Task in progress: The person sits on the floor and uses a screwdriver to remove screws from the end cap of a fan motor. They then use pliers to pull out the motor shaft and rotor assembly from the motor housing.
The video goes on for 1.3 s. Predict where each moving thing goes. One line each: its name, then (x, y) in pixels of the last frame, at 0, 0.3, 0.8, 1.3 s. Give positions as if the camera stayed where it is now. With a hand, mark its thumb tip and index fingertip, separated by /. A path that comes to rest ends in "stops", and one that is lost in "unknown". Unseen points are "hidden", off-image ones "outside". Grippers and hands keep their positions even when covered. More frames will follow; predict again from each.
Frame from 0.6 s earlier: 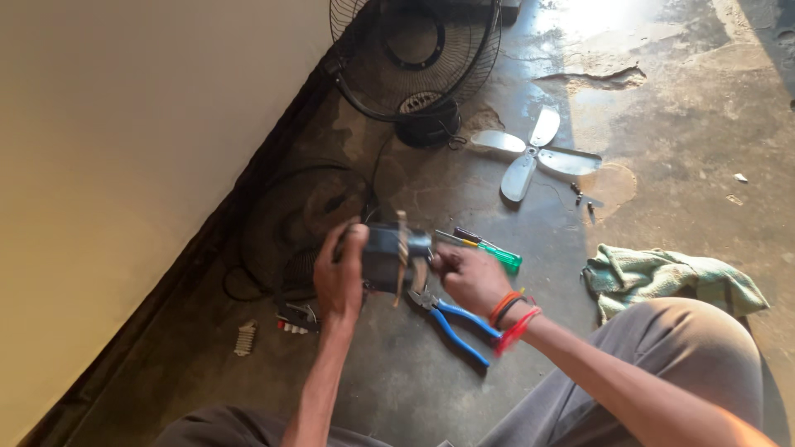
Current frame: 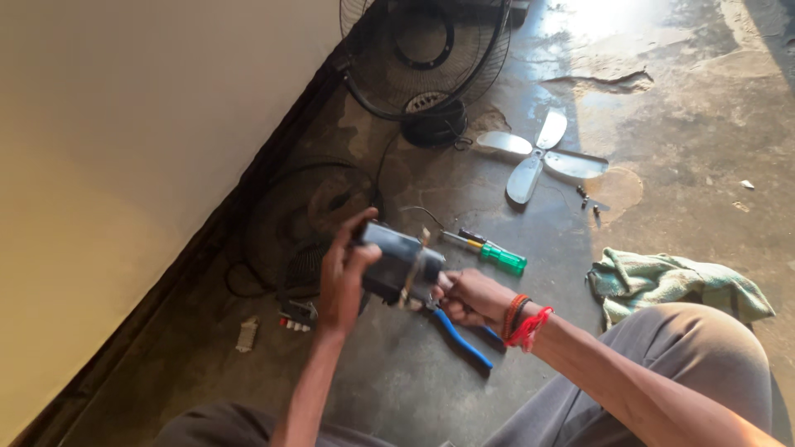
black fan motor: (400, 266) (404, 264) (413, 254) (477, 208)
left hand: (374, 237)/(373, 212) (369, 240)/(380, 246) (370, 241)/(386, 248) (454, 205)/(439, 199)
right hand: (449, 274)/(443, 275) (455, 259)/(451, 257) (451, 226)/(458, 219) (479, 195)/(521, 181)

